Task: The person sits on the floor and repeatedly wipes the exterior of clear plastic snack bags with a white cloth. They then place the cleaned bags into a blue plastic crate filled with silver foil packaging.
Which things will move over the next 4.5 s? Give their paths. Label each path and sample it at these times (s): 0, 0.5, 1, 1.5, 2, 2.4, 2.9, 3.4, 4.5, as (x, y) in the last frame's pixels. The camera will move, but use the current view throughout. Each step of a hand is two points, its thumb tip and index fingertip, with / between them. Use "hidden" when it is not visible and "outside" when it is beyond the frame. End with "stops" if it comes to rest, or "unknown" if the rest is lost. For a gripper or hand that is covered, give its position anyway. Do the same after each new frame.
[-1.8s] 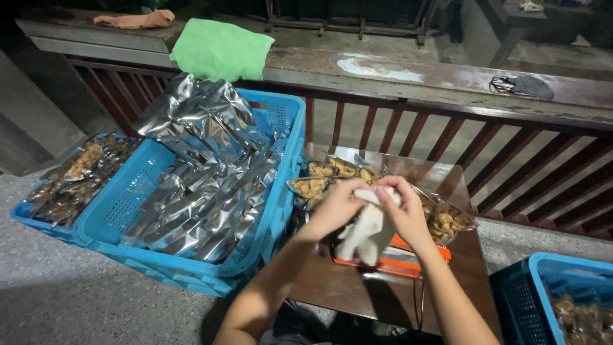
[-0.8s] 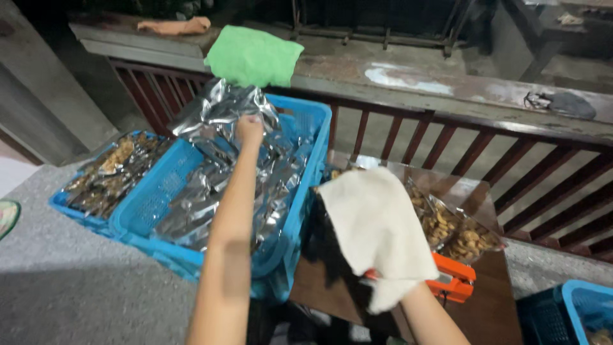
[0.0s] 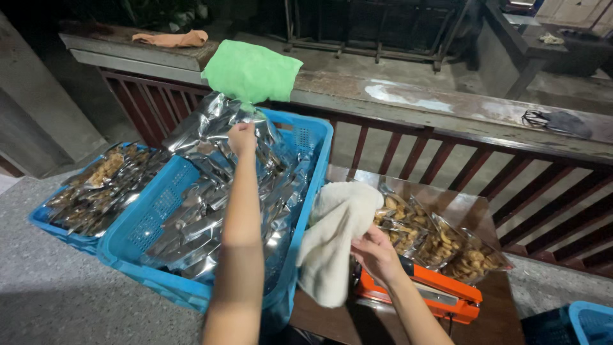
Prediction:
white cloth: (335, 235) (391, 255) (458, 311) (420, 286) (429, 283) (445, 254) (432, 266) (420, 272) (428, 277)
clear and silver snack bag: (244, 134) (355, 177) (419, 268) (381, 298) (388, 304) (381, 306) (393, 333) (385, 327) (382, 316)
left hand: (252, 122)/(248, 127) (342, 140)/(336, 146) (474, 293)/(480, 290) (413, 231)/(415, 228) (417, 252)/(409, 248) (405, 252)/(396, 247) (403, 263)/(414, 262) (412, 260)/(413, 255) (400, 258)/(404, 253)
right hand: (356, 243)/(348, 221) (396, 243)/(388, 220) (435, 299)/(425, 281) (432, 287)/(430, 270) (432, 277)/(439, 262) (423, 303)/(427, 273) (430, 284)/(427, 255) (428, 285)/(429, 245) (431, 289)/(427, 274)

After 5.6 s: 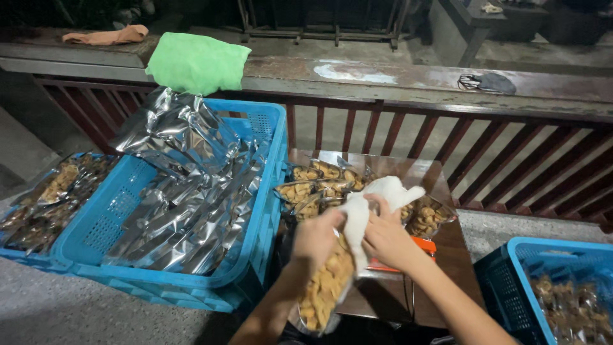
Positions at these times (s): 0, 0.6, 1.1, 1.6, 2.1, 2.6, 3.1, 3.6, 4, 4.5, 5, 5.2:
white cloth: (364, 213) (378, 216) (381, 222) (349, 232) (363, 211) (364, 232) (367, 269) (352, 250) (333, 249) (408, 298) (425, 259) (426, 254)
clear and silver snack bag: (328, 273) (337, 256) (350, 240) (333, 224) (336, 233) (328, 212) (327, 201) (336, 208) (323, 208) (352, 217) (412, 207) (400, 206)
left hand: (335, 221)/(339, 217) (318, 194)/(322, 194) (339, 210)/(325, 192) (326, 230)/(320, 208) (342, 222)/(337, 205) (340, 225)/(322, 202) (305, 203)/(311, 197) (296, 208)/(321, 190) (302, 212)/(313, 189) (342, 198)/(346, 181) (404, 194)/(414, 179) (389, 201)/(390, 191)
right hand: (361, 237)/(351, 221) (367, 225)/(365, 207) (372, 226)/(377, 208) (335, 258)/(337, 224) (345, 222)/(350, 196) (342, 240)/(344, 220) (353, 250)/(363, 235) (321, 228)/(333, 205) (319, 237)/(325, 214) (405, 291)/(403, 286) (420, 217)/(425, 215) (397, 216)/(403, 209)

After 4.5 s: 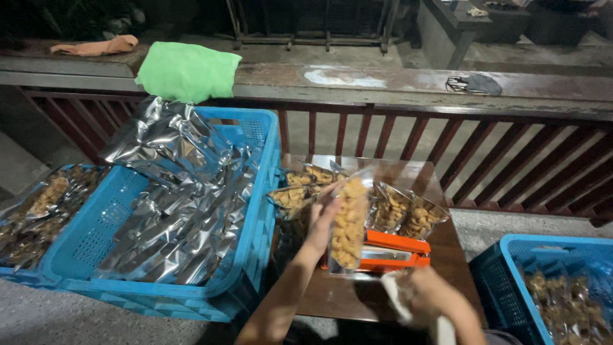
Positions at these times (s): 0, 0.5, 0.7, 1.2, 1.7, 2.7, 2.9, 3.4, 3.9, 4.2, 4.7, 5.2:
white cloth: (407, 302) (422, 262) (423, 257) (414, 256) (372, 241) (265, 228) (242, 213) (243, 210) (299, 193) (342, 274) (367, 281) (363, 307)
clear and silver snack bag: (349, 222) (405, 211) (394, 210) (378, 214) (374, 215) (367, 216) stops
clear and silver snack bag: hidden hidden hidden hidden hidden hidden hidden (156, 141) (250, 177) (325, 251) (352, 243) (350, 274)
left hand: (338, 204)/(342, 187) (400, 198)/(409, 183) (385, 205)/(386, 195) (363, 206)/(368, 198) (375, 227)/(373, 213) (182, 153)/(183, 148) (156, 146)/(148, 143) (159, 133)/(158, 141) (252, 169)/(247, 171) (332, 235)/(329, 238) (349, 236)/(334, 211) (348, 246)/(352, 249)
right hand: (404, 295)/(401, 290) (416, 221)/(421, 218) (394, 220)/(399, 213) (381, 219)/(386, 215) (388, 205)/(384, 202) (291, 187)/(275, 183) (247, 171)/(237, 170) (260, 177)/(250, 176) (329, 181)/(309, 169) (336, 268)/(337, 226) (394, 249)/(394, 237) (385, 273)/(381, 265)

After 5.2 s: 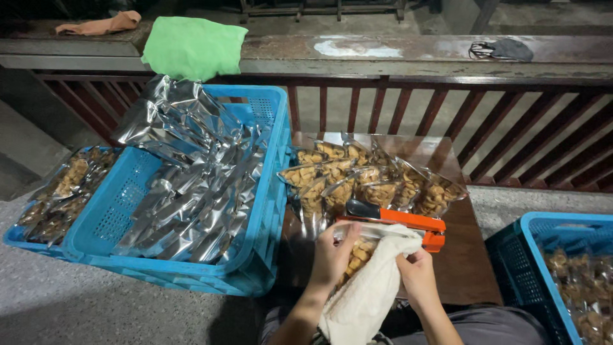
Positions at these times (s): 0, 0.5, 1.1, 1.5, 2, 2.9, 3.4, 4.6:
white cloth: (372, 286) (382, 277) (375, 284) (377, 285) (371, 284) (367, 281) (376, 286) (387, 269)
clear and silver snack bag: (359, 254) (354, 271) (353, 265) (355, 265) (349, 270) (342, 271) (342, 276) (377, 209)
left hand: (358, 227)/(361, 229) (363, 238)/(364, 233) (358, 248)/(369, 234) (356, 242)/(365, 240) (350, 238)/(359, 239) (356, 238)/(363, 231) (346, 226)/(348, 221) (370, 213)/(342, 188)
right hand: (394, 253)/(390, 245) (384, 266)/(389, 241) (388, 255)/(374, 246) (385, 262)/(379, 241) (375, 268)/(378, 244) (375, 244)/(366, 223) (390, 253)/(386, 227) (375, 261)/(383, 235)

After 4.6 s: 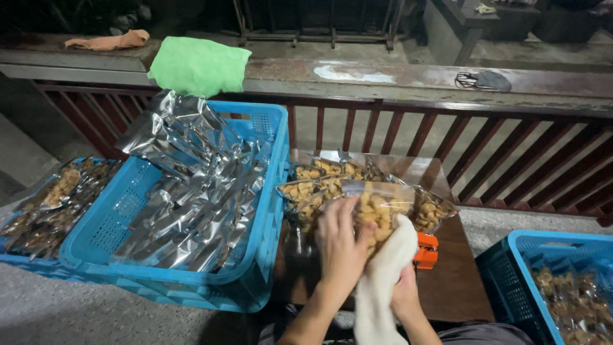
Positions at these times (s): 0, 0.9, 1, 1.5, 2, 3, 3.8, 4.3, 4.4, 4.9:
white cloth: (385, 278) (395, 257) (374, 265) (363, 264) (365, 268) (377, 277) (363, 265) (363, 266) (354, 266) (389, 267)
clear and silver snack bag: (375, 218) (359, 224) (349, 221) (328, 225) (332, 218) (348, 217) (337, 223) (343, 221) (337, 221) (356, 203)
left hand: (370, 221)/(343, 197) (363, 261)/(365, 220) (358, 252)/(359, 227) (343, 253)/(348, 243) (339, 248)/(349, 244) (317, 209)/(317, 198) (326, 233)/(357, 216) (341, 239)/(362, 231) (332, 234)/(343, 224) (344, 182)/(344, 170)
right hand: (373, 270)/(380, 245) (383, 201)/(392, 180) (352, 242)/(374, 200) (356, 242)/(357, 224) (352, 238)/(362, 215) (376, 274)/(385, 239) (361, 240)/(368, 205) (350, 232)/(368, 185) (347, 243)/(362, 201) (406, 255)/(401, 245)

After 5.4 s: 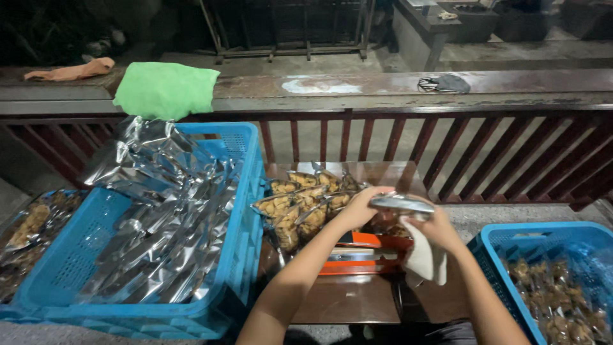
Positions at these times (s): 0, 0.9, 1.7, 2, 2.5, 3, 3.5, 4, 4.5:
white cloth: (423, 251) (380, 251) (286, 230) (261, 218) (261, 221) (284, 247) (286, 249) (316, 241) (380, 282)
clear and silver snack bag: (397, 216) (377, 219) (377, 219) (377, 219) (377, 219) (377, 219) (377, 219) hidden hidden
clear and silver snack bag: hidden hidden (62, 171) (62, 171) (62, 171) (62, 171) (107, 162) (94, 128) (308, 250)
left hand: (379, 211)/(391, 190) (362, 213)/(369, 212) (261, 176)/(261, 172) (255, 172)/(252, 166) (249, 166)/(245, 163) (208, 149)/(204, 149) (112, 177)/(107, 187) (144, 123)/(139, 122) (344, 264)/(348, 246)
right hand: (405, 220)/(407, 197) (390, 240)/(391, 238) (299, 235)/(293, 240) (263, 221)/(264, 197) (280, 200)/(269, 191) (278, 249)/(274, 233) (284, 259)/(277, 249) (304, 261)/(304, 243) (364, 254)/(360, 244)

